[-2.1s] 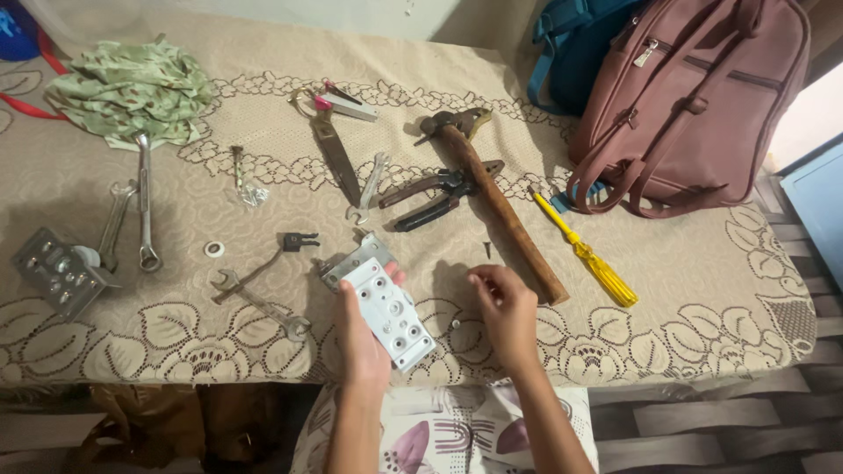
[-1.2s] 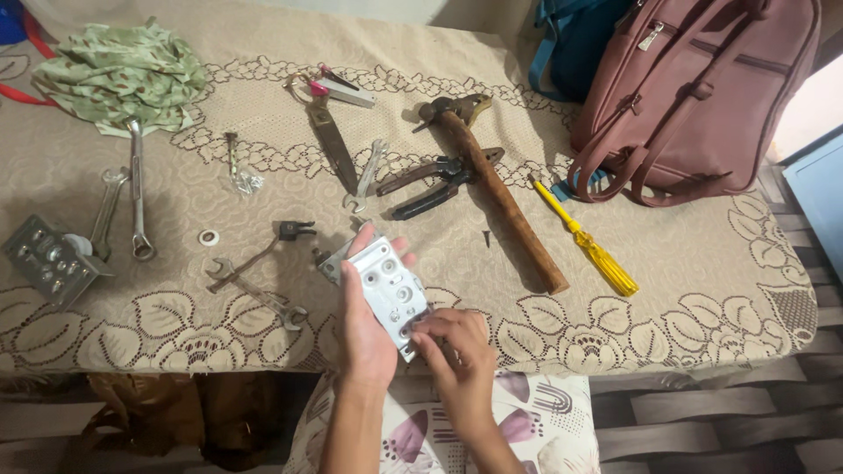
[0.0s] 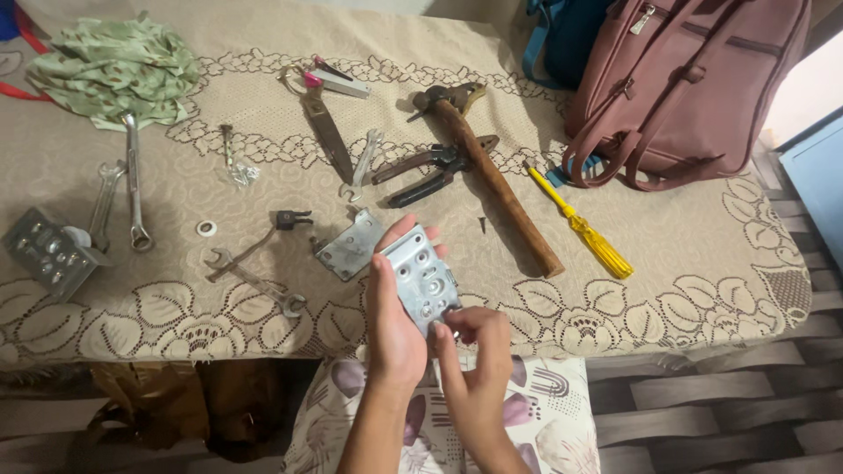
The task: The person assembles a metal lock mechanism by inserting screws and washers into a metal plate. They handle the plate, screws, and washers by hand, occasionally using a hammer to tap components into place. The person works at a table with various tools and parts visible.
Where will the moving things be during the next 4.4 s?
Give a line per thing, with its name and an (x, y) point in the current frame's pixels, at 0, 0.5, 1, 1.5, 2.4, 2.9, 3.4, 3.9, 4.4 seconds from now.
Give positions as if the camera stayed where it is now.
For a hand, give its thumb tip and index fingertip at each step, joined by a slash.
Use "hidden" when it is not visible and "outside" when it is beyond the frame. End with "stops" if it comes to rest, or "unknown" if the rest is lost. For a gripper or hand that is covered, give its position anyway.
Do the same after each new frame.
silver perforated metal lock plate: (421, 279) (413, 286) (422, 289) (429, 297) (446, 318) (450, 323) (472, 324) (483, 294) (483, 276)
small silver screw: hidden hidden hidden hidden (537, 272) (482, 265) (491, 274) (491, 282) (491, 289)
left hand: (369, 255)/(409, 219) (349, 252)/(390, 214) (373, 253)/(409, 217) (469, 282)/(490, 255) (400, 249)/(461, 235) (407, 253)/(469, 241) (451, 267)/(495, 244) (465, 269)/(493, 237) (470, 276)/(480, 235)
right hand: (442, 331)/(454, 324) (451, 327)/(434, 313) (445, 342)/(442, 304) (457, 322)/(425, 313) (526, 284)/(524, 249) (487, 276)/(491, 256) (498, 282)/(505, 267) (494, 285)/(507, 266) (503, 289)/(510, 277)

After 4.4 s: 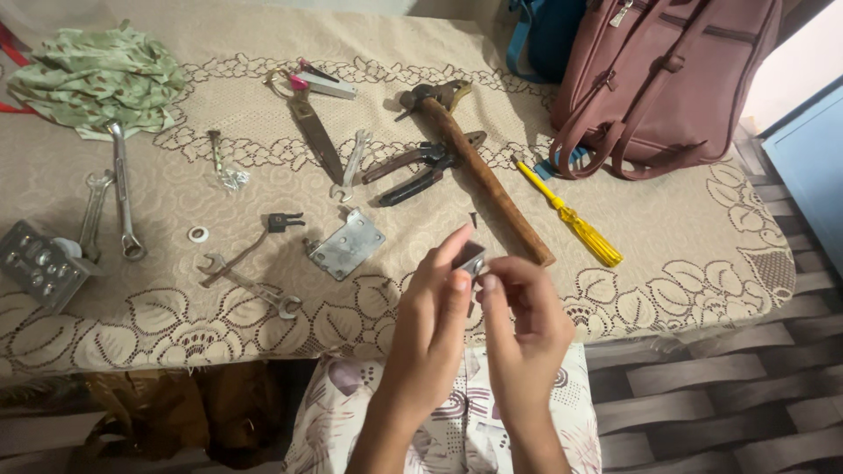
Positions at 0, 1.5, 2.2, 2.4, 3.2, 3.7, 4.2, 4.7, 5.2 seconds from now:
silver perforated metal lock plate: (469, 270) (454, 299) (456, 283) (448, 302) (413, 315) (374, 316) (390, 318) (452, 333) (468, 334)
small silver screw: (478, 283) (464, 283) hidden hidden hidden hidden hidden (490, 321) (488, 323)
left hand: (456, 270)/(465, 231) (432, 263)/(452, 229) (435, 261)/(452, 227) (422, 258)/(450, 228) (360, 252)/(410, 229) (309, 256)/(363, 229) (327, 256)/(386, 231) (385, 256)/(454, 228) (414, 289)/(465, 232)
right hand: (490, 282)/(496, 270) (465, 294)/(475, 275) (463, 292)/(472, 281) (474, 297)/(473, 280) (497, 312)/(485, 299) (456, 396)/(457, 359) (471, 385)/(462, 353) (498, 335)/(509, 322) (480, 334)/(501, 327)

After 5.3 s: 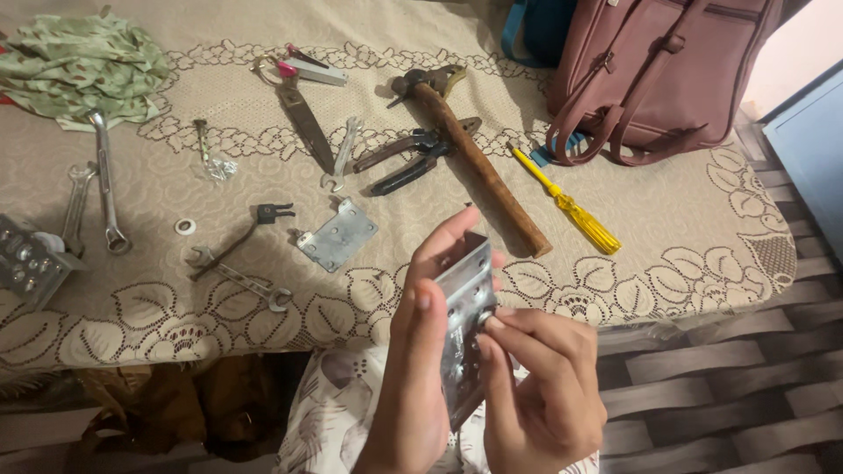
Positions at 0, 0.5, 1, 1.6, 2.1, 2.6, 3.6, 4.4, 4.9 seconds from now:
silver perforated metal lock plate: (465, 327) (475, 329) (487, 281) (461, 327) (468, 333) (471, 334) (476, 326) (480, 329) (493, 317)
small silver screw: (485, 317) (486, 322) (477, 321) (467, 319) (476, 320) (481, 317) (483, 314) (489, 317) (493, 319)
left hand: (411, 283)/(464, 217) (430, 278)/(477, 224) (458, 284)/(480, 219) (418, 270)/(462, 229) (428, 267)/(470, 233) (425, 269)/(465, 230) (441, 268)/(474, 231) (445, 267)/(484, 234) (463, 273)/(495, 236)
right hand: (482, 333)/(501, 324) (482, 332)/(501, 319) (491, 324)/(509, 309) (478, 335)/(486, 317) (480, 333)/(492, 320) (485, 329)/(499, 310) (483, 326)/(499, 313) (503, 338)/(509, 319) (499, 334)/(511, 316)

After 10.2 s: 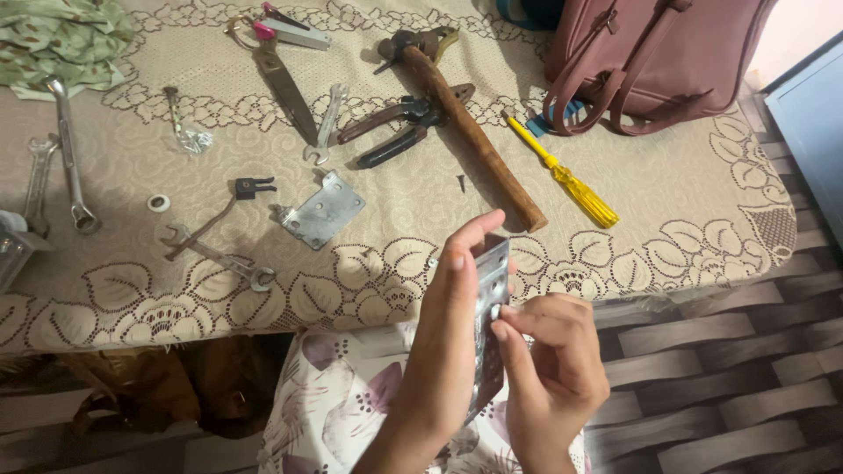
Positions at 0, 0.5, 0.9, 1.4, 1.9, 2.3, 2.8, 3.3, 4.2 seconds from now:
silver perforated metal lock plate: (490, 325) (492, 307) (497, 284) (507, 281) (512, 267) (541, 299) (481, 295) (463, 319) (460, 316)
small silver screw: (495, 312) (496, 313) hidden hidden hidden hidden hidden (471, 295) (462, 290)
left hand: (447, 251)/(499, 218) (458, 255)/(497, 215) (468, 253)/(497, 208) (477, 258)/(506, 220) (488, 260)/(510, 217) (578, 325)/(556, 231) (451, 248)/(490, 226) (415, 237)/(475, 233) (406, 226)/(470, 220)
right hand: (496, 323)/(512, 318) (493, 322)/(513, 315) (499, 324)/(512, 313) (502, 328)/(517, 315) (504, 329)/(518, 316) (520, 326)/(508, 323) (483, 313)/(493, 298) (475, 310)/(490, 299) (510, 337)/(489, 303)

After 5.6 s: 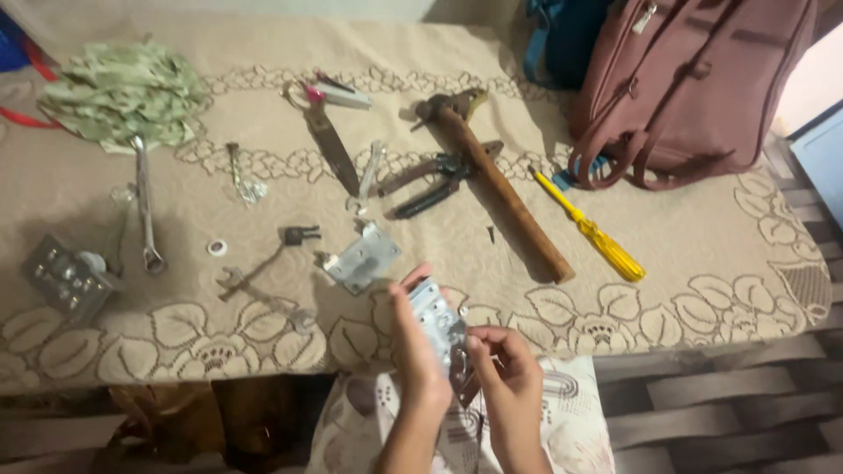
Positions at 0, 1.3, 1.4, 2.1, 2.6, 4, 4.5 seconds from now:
silver perforated metal lock plate: (440, 332) (444, 298) (451, 296) (451, 296) (443, 268) (380, 309) (378, 318)
left hand: (389, 290)/(427, 269) (388, 290)/(379, 261) (373, 291)/(364, 263) (355, 295)/(359, 274) (338, 304)/(322, 255) (308, 289)/(391, 253) (307, 298)/(376, 260)
right hand: (474, 342)/(473, 332) (473, 312)/(523, 254) (482, 308)/(535, 252) (497, 330)/(546, 273) (484, 286)/(481, 268) (504, 343)/(490, 266) (455, 324)/(474, 279)

